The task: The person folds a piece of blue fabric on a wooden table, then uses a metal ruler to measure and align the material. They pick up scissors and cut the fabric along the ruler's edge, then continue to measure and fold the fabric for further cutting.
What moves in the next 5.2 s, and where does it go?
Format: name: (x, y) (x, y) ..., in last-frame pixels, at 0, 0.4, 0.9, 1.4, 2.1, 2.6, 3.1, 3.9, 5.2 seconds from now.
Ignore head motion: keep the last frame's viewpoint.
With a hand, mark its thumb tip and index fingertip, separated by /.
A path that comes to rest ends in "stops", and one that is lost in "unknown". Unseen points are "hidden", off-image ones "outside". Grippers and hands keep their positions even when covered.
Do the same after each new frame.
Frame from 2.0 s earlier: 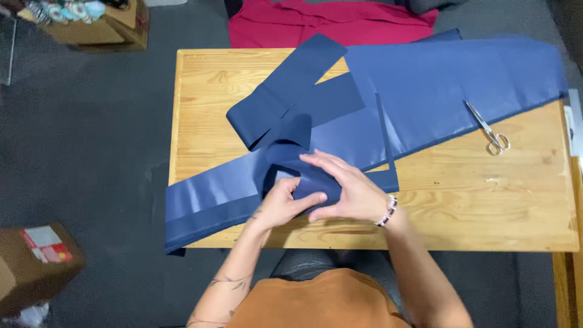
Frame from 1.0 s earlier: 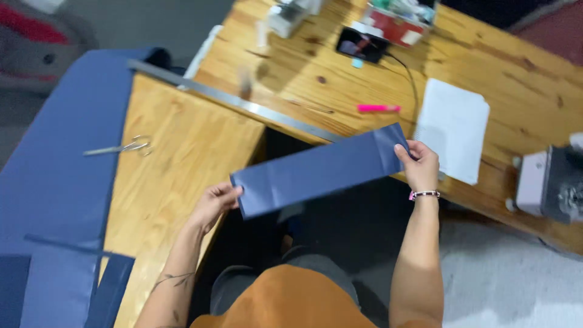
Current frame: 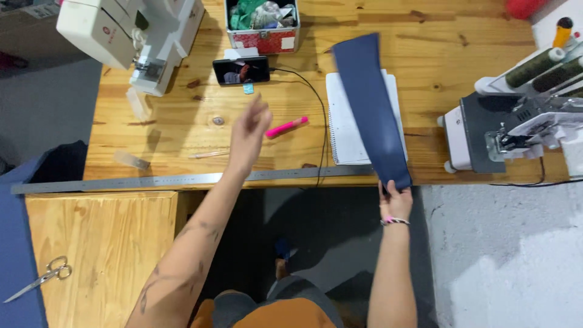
left hand: (269, 112)/(260, 94) (216, 251)/(217, 242) outside outside outside outside outside outside outside
right hand: (390, 178)/(398, 175) (389, 177)/(409, 177) (158, 239)/(152, 232) outside outside outside outside outside outside

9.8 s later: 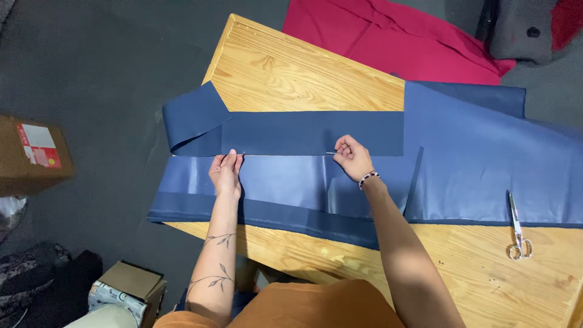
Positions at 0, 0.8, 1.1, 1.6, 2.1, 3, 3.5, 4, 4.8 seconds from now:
long blue fabric strip: (279, 132) (275, 129) (274, 132) (270, 129) (262, 130) (224, 123) (236, 134) (276, 149) (296, 148)
small sewing pins: (331, 153) (242, 157) (242, 157) hidden hidden (154, 141) (246, 186) (353, 239) hidden
left hand: (234, 151)/(228, 157) (235, 151)/(230, 157) (238, 152)/(232, 156) (227, 147)/(227, 157) (157, 125)/(151, 119) (115, 130)/(127, 138) (76, 134)/(88, 143) (321, 165)/(316, 132) (259, 129)/(264, 115)
right hand: (337, 156)/(335, 149) (245, 155)/(243, 151) (246, 156)/(244, 146) (278, 142)/(274, 142) (214, 136)/(217, 131) (164, 149)/(163, 141) (302, 184)/(310, 181) (347, 246)/(354, 242) (366, 228)/(373, 225)

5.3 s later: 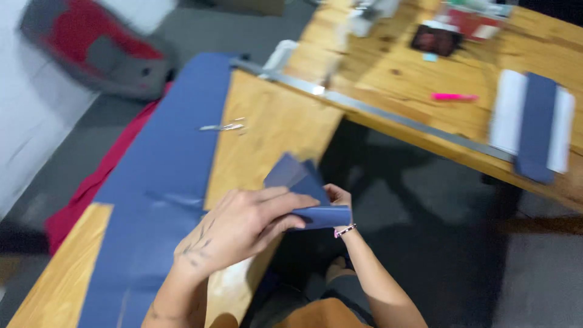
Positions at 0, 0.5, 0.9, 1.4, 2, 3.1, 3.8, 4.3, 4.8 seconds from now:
long blue fabric strip: (305, 191) outside (563, 116) (519, 134) (535, 88) stops
small sewing pins: hidden hidden (552, 217) (561, 169) hidden hidden (350, 77) hidden hidden
left hand: (302, 222)/(314, 205) outside outside (537, 78)/(532, 73) (442, 101)/(444, 98) (280, 168)/(281, 165) (304, 145)/(305, 142) (297, 151)/(297, 148) (307, 166)/(306, 164)
right hand: (318, 198)/(321, 192) (518, 220)/(517, 221) (557, 214)/(555, 217) (565, 164)/(564, 167) (469, 91)/(471, 90) (354, 79)/(352, 76) (352, 74)/(350, 71) (348, 66)/(349, 65) (270, 138)/(253, 132)

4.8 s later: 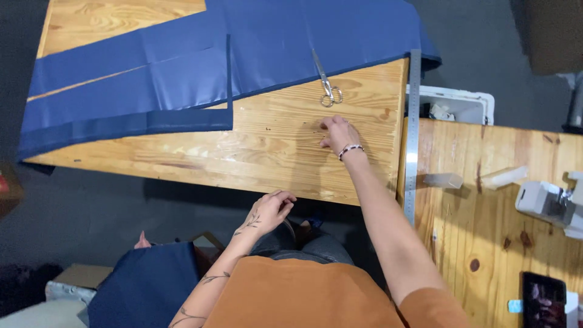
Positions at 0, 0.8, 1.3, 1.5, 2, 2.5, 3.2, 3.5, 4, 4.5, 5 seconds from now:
metal scissors: (324, 80) (324, 80) (324, 80) (324, 80) (324, 80) (324, 80) (324, 80) (324, 73) (329, 104) (274, 112) (293, 106)
left hand: (290, 205)/(294, 202) (298, 207)/(303, 204) (325, 205)/(330, 201) (320, 207)/(323, 204) (319, 209)/(322, 206) (298, 202)/(300, 198) (210, 135)/(206, 118) (202, 133)/(197, 113) (213, 138)/(207, 113) (210, 131)/(210, 130) (179, 119)/(181, 115)
right hand: (323, 146)/(323, 125) (378, 182)/(379, 179) (451, 208)/(452, 209) (449, 208)/(451, 207) (457, 207)/(458, 204) (390, 186)/(385, 194) (292, 93)/(291, 88) (328, 97)/(331, 84) (328, 124)/(333, 117) (271, 130)/(285, 133) (287, 123)/(299, 132)

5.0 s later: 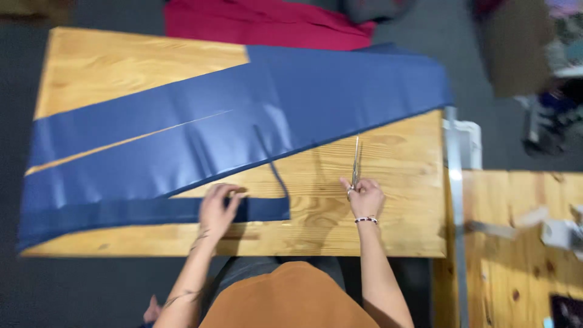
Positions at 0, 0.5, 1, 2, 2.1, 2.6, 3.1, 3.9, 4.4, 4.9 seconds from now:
large blue fabric sheet: (269, 109) (269, 109) (269, 109) (269, 109) (269, 109) (270, 110) (288, 130) (311, 118) (312, 107) (295, 102)
metal scissors: (355, 170) (452, 210) (462, 247) (470, 244) stops
left hand: (239, 194)/(240, 189) (262, 174)/(262, 169) (269, 184)/(269, 179) (228, 159)/(204, 130) (228, 163)/(204, 133) (226, 169)/(202, 139) (220, 208)/(199, 175) (223, 51)/(217, 65) (209, 44)/(202, 50) (146, 67)/(147, 64)
right hand: (342, 183)/(355, 191) (438, 223)/(443, 224) (458, 266)/(461, 262) (365, 145)/(369, 144) (366, 137)/(367, 139) (353, 121)/(358, 132) (358, 163)/(358, 174) (350, 171)/(349, 180) (397, 132)/(389, 147) (407, 114)/(408, 107)

